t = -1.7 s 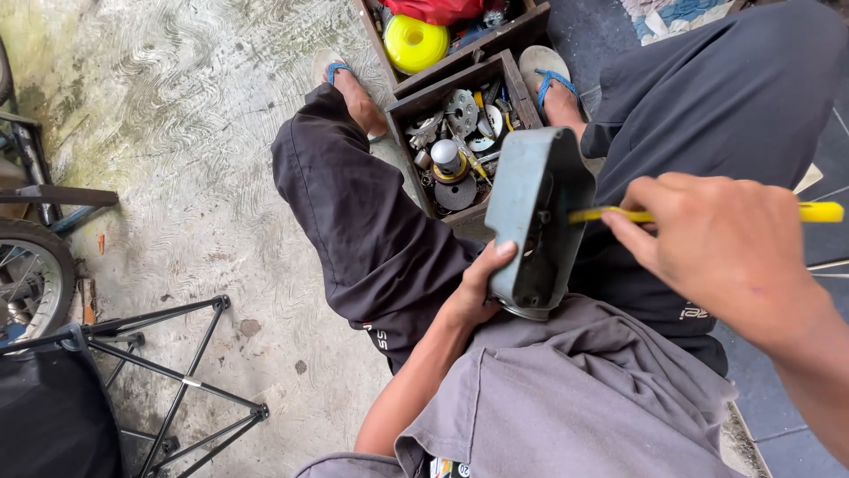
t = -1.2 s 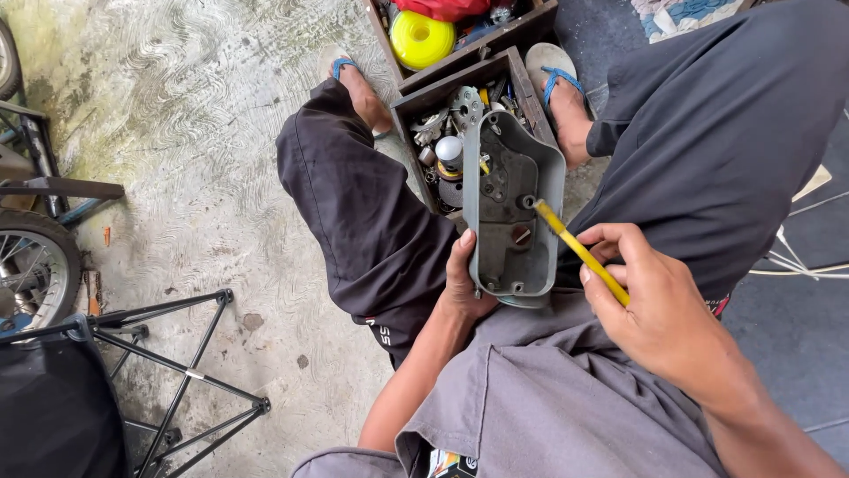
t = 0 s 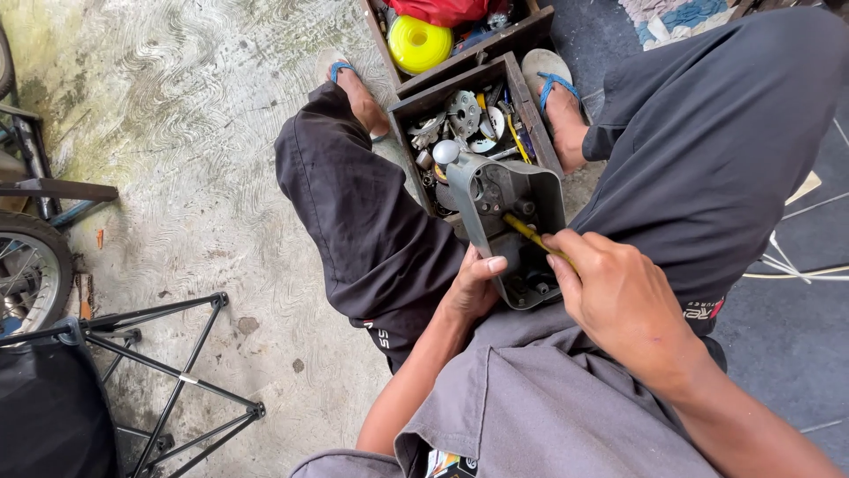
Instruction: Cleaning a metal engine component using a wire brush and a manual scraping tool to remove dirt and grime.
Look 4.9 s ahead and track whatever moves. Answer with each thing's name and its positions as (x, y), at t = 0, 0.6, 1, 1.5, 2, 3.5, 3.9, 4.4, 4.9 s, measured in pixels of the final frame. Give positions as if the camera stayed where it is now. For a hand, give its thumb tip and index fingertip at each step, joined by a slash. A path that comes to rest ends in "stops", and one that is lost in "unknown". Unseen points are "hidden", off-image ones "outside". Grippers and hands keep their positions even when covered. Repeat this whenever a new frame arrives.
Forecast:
gray metal engine housing: (511, 228) (512, 228) (513, 229) (510, 230) (502, 236) (503, 237) (501, 237) (493, 239) (492, 238)
yellow-handled wire brush: (547, 244) (548, 251) (551, 246) (548, 250) (536, 254) (532, 260) (528, 256) (517, 262) (512, 265)
left hand: (503, 262)/(519, 223) (508, 259)/(514, 217) (509, 263)/(514, 221) (470, 231)/(517, 208) (444, 203)/(511, 197) (445, 201)/(506, 195) (442, 204)/(498, 194) (433, 208)/(488, 197) (433, 208)/(492, 190)
right hand: (554, 262)/(548, 244) (553, 260)/(550, 260) (557, 253)/(552, 254) (551, 258)/(551, 256) (543, 263)/(543, 265) (533, 269)/(527, 260) (530, 266)/(526, 257) (518, 277)/(514, 262) (513, 282)/(509, 265)

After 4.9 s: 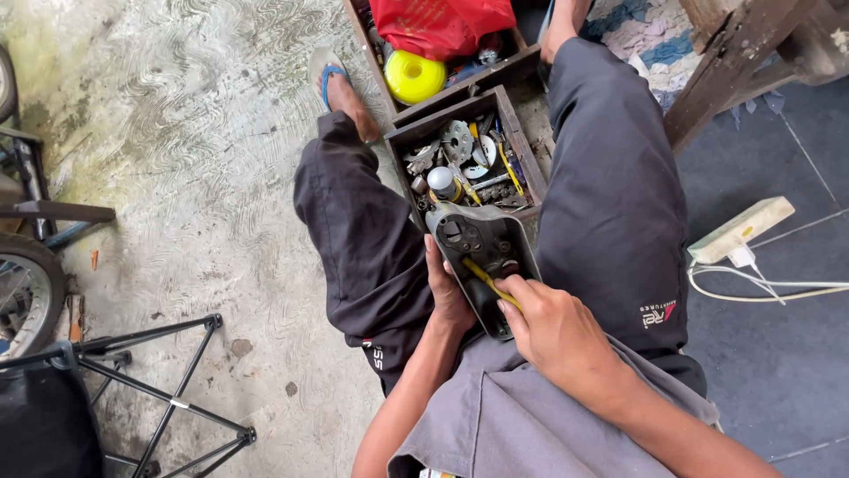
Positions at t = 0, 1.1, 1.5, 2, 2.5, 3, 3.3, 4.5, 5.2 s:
yellow-handled wire brush: (504, 292) (499, 255) (507, 252) (507, 251) (500, 282) (481, 273) (486, 275) (503, 302) (517, 284)
left hand: (428, 237)/(484, 220) (438, 222)/(501, 219) (441, 226)/(504, 217) (439, 221)/(504, 217) (436, 217)/(489, 206) (431, 223)/(482, 203) (429, 224)/(487, 208) (427, 231)/(479, 214) (447, 238)/(502, 219)
right hand: (505, 308)/(501, 292) (500, 266)/(493, 252) (511, 266)/(508, 256) (512, 263)/(510, 257) (500, 283)/(500, 285) (482, 275)/(479, 276) (496, 278)/(496, 287) (505, 311)/(507, 308) (525, 307)/(529, 291)

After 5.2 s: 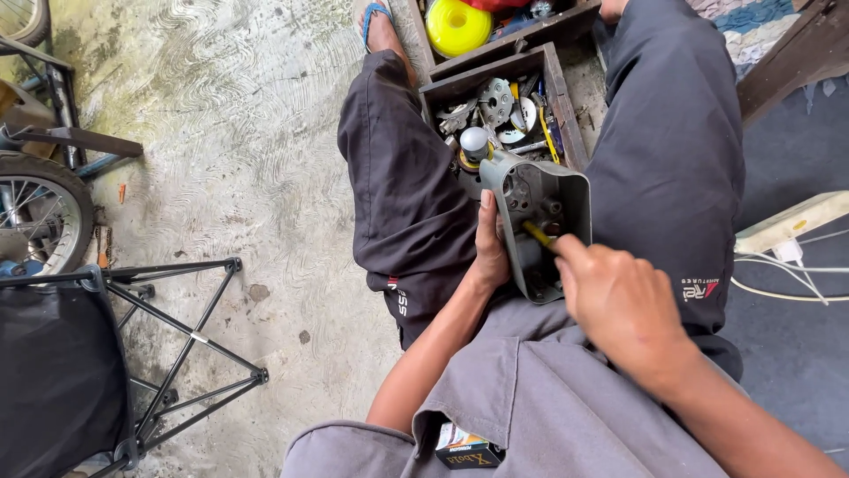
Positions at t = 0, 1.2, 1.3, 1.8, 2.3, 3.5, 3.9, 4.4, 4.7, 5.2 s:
gray metal engine housing: (536, 226) (536, 225) (538, 224) (531, 220) (538, 223) (573, 203) (572, 206) (579, 209) (569, 207) (547, 216)
yellow-handled wire brush: (554, 247) (551, 249) (564, 241) (568, 258) (573, 255) (635, 225) (649, 228) (646, 239) (645, 247) (643, 260)
left hand: (484, 193)/(545, 179) (487, 189)/(547, 179) (494, 188)/(546, 175) (486, 191)/(540, 179) (490, 198)/(534, 194) (558, 161)/(537, 201) (563, 168)/(535, 205) (579, 172)/(541, 204) (566, 166)/(534, 204) (513, 191)/(548, 199)
right hand: (560, 272)/(566, 256) (561, 259)/(556, 255) (578, 256)/(575, 254) (575, 271)/(577, 277) (582, 278)/(579, 260) (608, 252)/(611, 269) (614, 251)/(618, 258) (615, 263)/(612, 280) (610, 269)/(609, 278) (661, 285)/(638, 232)

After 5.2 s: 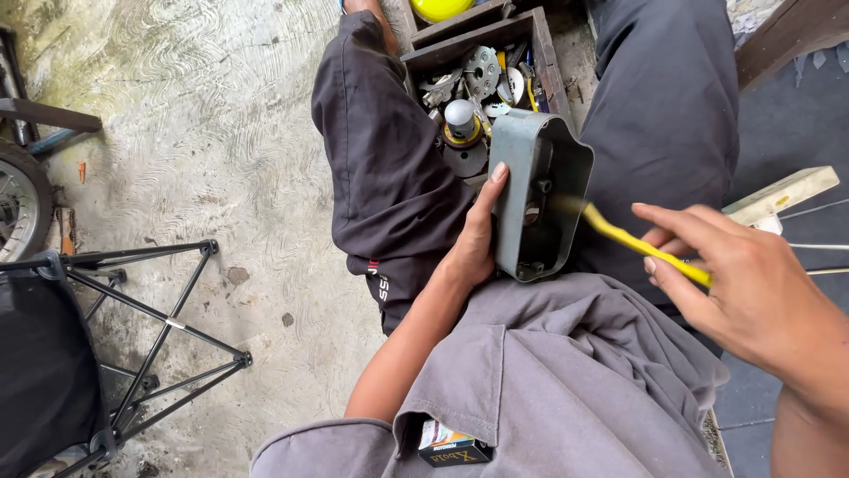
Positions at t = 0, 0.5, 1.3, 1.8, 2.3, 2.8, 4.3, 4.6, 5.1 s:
gray metal engine housing: (537, 194) (540, 188) (528, 175) (534, 176) (531, 176) (542, 182) (554, 188) stops
yellow-handled wire brush: (637, 242) (622, 211) (564, 205) (565, 203) (565, 203) (625, 145) (652, 128) (628, 151) (592, 173)
left hand: (503, 168)/(539, 176) (508, 171)/(536, 167) (509, 176)/(518, 195) (510, 175)/(524, 193) (508, 174)/(527, 185) (509, 166)/(544, 161) (529, 171)/(559, 187) (534, 172)/(560, 195) (528, 172)/(555, 196)
right hand: (655, 268)/(633, 212) (609, 220)/(625, 173) (552, 218)/(551, 210) (552, 216)/(556, 204) (555, 217)/(553, 210) (608, 135)/(617, 142) (646, 111)/(653, 111) (618, 148)/(622, 138) (585, 172)/(588, 159)

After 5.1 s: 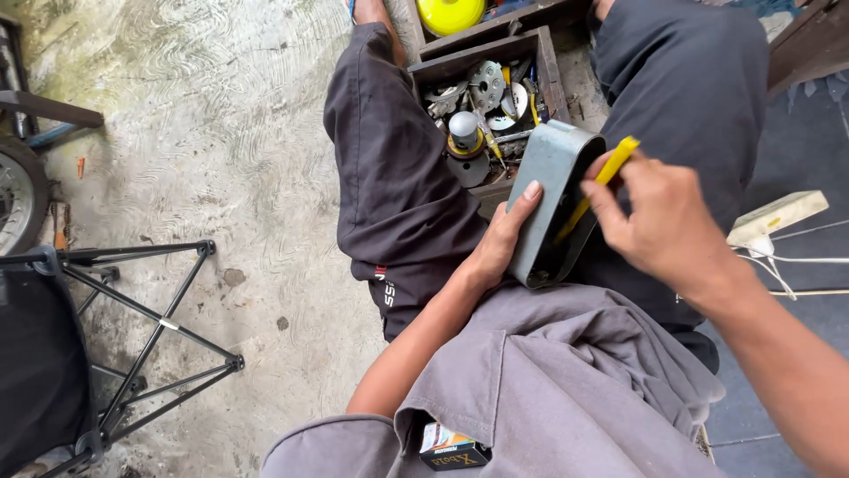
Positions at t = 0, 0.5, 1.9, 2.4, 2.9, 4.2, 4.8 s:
gray metal engine housing: (554, 203) (559, 201) (556, 198) (552, 197) (535, 195) (538, 208) (542, 212)
yellow-handled wire brush: (596, 189) (626, 187) (603, 189) (620, 182) (578, 212) (548, 252) (561, 254)
left hand: (535, 185)/(559, 209) (535, 181)/(562, 203) (525, 168)/(562, 183) (519, 169)/(560, 176) (491, 170)/(530, 172) (486, 193)/(513, 216) (493, 198)/(515, 223)
right hand: (590, 187)/(593, 174) (617, 184)/(622, 176) (625, 196)/(592, 189) (602, 178)/(610, 179) (598, 233)/(597, 191) (562, 280)/(543, 255) (588, 289)/(558, 259)

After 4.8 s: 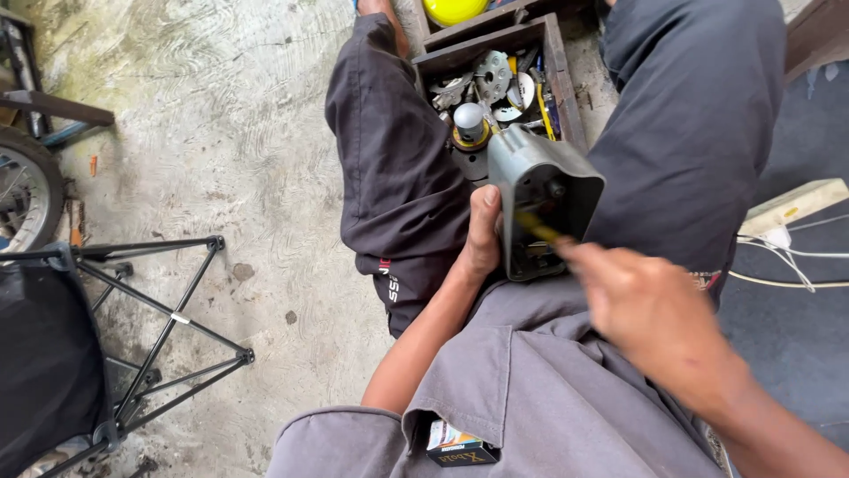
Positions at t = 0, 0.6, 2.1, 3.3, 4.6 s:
gray metal engine housing: (544, 202) (521, 199) (523, 192) (525, 194) (512, 203)
yellow-handled wire brush: (562, 244) (520, 222) (508, 190) (511, 197) (531, 268)
left hand: (494, 188)/(517, 214) (467, 172)/(526, 154) (478, 154)/(530, 175) (486, 158)/(535, 175) (449, 183)/(514, 154)
right hand: (590, 280)/(560, 249) (536, 244)/(525, 235) (534, 227)/(510, 195) (535, 239)/(514, 198) (554, 310)/(538, 275)

